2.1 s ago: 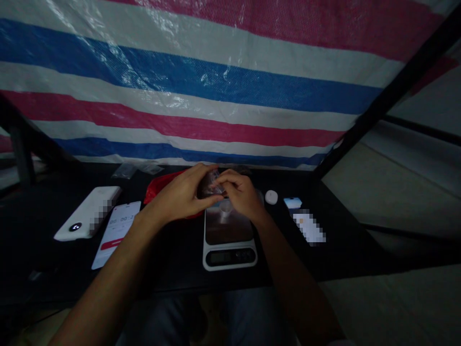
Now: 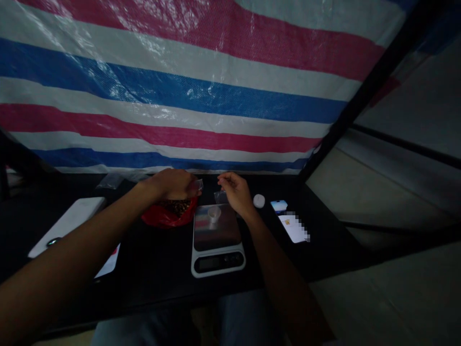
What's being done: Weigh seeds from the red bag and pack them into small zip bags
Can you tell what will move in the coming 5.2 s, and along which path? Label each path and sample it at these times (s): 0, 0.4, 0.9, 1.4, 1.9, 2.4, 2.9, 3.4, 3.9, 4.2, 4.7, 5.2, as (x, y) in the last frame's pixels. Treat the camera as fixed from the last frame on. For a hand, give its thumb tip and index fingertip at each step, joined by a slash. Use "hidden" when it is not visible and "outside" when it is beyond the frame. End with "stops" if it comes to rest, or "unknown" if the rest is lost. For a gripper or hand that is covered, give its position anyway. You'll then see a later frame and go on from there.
small clear zip bag: (195, 187) (191, 183) (191, 182) (213, 179) (196, 185) stops
small clear zip bag: (229, 177) (229, 177) (229, 177) (229, 177) (227, 176) (214, 169) (193, 180) (196, 182) (196, 185) (193, 186) (183, 187) (162, 189)
left hand: (200, 192)/(192, 190) (196, 187)/(191, 189) (198, 190)/(190, 183) (223, 184)/(214, 170) (193, 175)/(199, 178) (199, 174)/(202, 179) (197, 184)/(198, 179) (204, 185)/(204, 186) (206, 194)/(202, 169) (200, 191)/(201, 176) (192, 193)/(191, 181) (162, 199)/(164, 187)
right hand: (220, 178)/(217, 179) (257, 184)/(253, 182) (280, 223)/(292, 217) (275, 212)/(286, 200) (232, 177)/(227, 172) (225, 173)/(222, 164) (200, 188)/(201, 178) (199, 189)/(203, 192) (208, 182)/(211, 186) (205, 181)/(208, 186) (198, 187)/(195, 184) (215, 178)/(213, 177)

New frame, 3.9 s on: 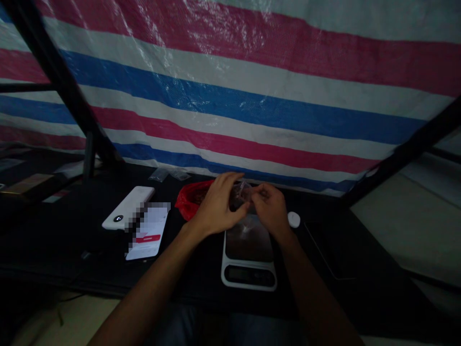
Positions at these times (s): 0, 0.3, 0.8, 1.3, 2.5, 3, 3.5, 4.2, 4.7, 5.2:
small clear zip bag: (241, 193) (239, 194) (230, 193) (206, 191) (215, 193) hidden hidden (262, 199) stops
left hand: (247, 203)/(245, 178) (241, 199)/(242, 184) (233, 199)/(231, 187) (202, 200)/(204, 188) (211, 196)/(207, 189) unknown
right hand: (248, 191)/(250, 195) (246, 189)/(248, 195) (240, 194)/(236, 191) (255, 189)/(252, 186) (274, 211)/(268, 215) (270, 201)/(264, 200) (267, 198)/(262, 196) (256, 207)/(249, 202) (259, 200)/(253, 198) (260, 203)/(254, 202)

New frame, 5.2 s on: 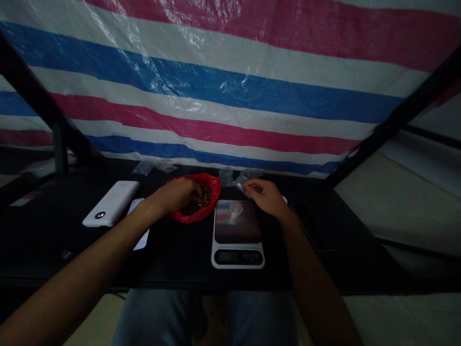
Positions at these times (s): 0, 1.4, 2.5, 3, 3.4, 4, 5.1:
portion of brown seeds: (196, 195) (236, 201) stops
left hand: (194, 196)/(202, 197) (237, 203)/(244, 208) (240, 207)/(249, 209) (246, 199)/(245, 205) (203, 192)/(209, 196) unknown
right hand: (247, 188)/(242, 188) (246, 190)/(239, 191) (251, 208)/(248, 210) (227, 224)/(222, 220) (234, 225)/(227, 233) (237, 225)/(230, 227) (240, 184)/(238, 185)

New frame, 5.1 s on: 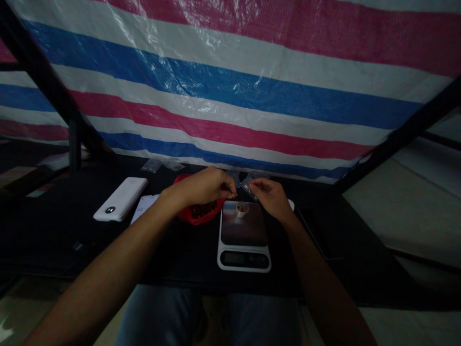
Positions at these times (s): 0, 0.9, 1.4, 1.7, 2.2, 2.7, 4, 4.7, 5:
left hand: (230, 196)/(235, 198) (244, 204)/(251, 209) (242, 205)/(249, 203) (236, 199)/(245, 196) (231, 201)/(237, 198) (221, 189)/(225, 189) (205, 203)/(212, 207) (247, 204)/(250, 208) (247, 205)/(255, 205)
right hand: (249, 186)/(246, 187) (252, 217)/(251, 217) (251, 205)/(248, 203) (249, 203)/(246, 201) (252, 195)/(249, 195) (256, 191)/(252, 192) (254, 192)/(251, 193) (251, 203)/(251, 203) (249, 204)/(249, 205)

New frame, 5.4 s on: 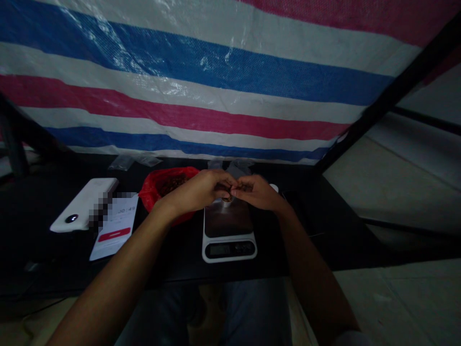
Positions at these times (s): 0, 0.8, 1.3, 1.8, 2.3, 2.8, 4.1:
small clear zip bag: hidden hidden hidden (254, 181) (257, 182) (234, 161) (212, 193)
small clear plastic cup: (227, 200) (227, 200) (227, 200) (227, 200) (227, 200) (227, 200) (227, 189)
portion of brown seeds: (227, 198) (227, 198) (227, 198) (227, 198) (227, 198) (227, 198) (226, 188)
left hand: (229, 195)/(238, 190) (206, 202)/(210, 207) (227, 191)/(233, 192) (215, 179)/(219, 175) (212, 180)/(216, 177) (211, 166)/(222, 171) (222, 204)/(220, 184)
right hand: (231, 192)/(232, 195) (231, 192)/(230, 195) (240, 179)/(237, 181) (249, 188)/(251, 175) (256, 187)/(253, 180) (248, 170)/(246, 169) (229, 196)/(223, 184)

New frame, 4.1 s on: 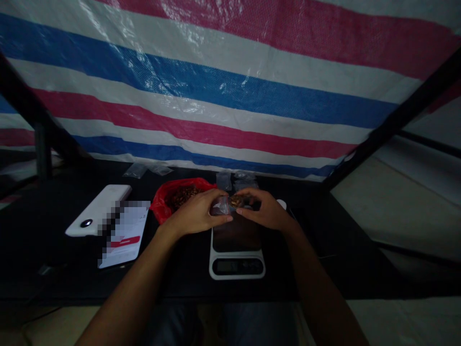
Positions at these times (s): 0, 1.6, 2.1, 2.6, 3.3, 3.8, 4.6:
small clear zip bag: (222, 206) (211, 191) (210, 191) (210, 190) (229, 201) (226, 195) (236, 185)
small clear plastic cup: (237, 203) (241, 218) stops
small white earbud: hidden hidden hidden (295, 205) (280, 219) (272, 226) (272, 226)
portion of brown seeds: (236, 202) hidden hidden hidden (225, 207) (225, 203) (233, 195)
left hand: (232, 218)/(230, 197) (214, 179)/(220, 183) (214, 178)/(219, 182) (220, 181)/(219, 179) (232, 192)/(237, 195) (228, 188)/(226, 189) (230, 187)/(231, 185)
right hand: (239, 210)/(233, 198) (243, 227)/(241, 207) unknown

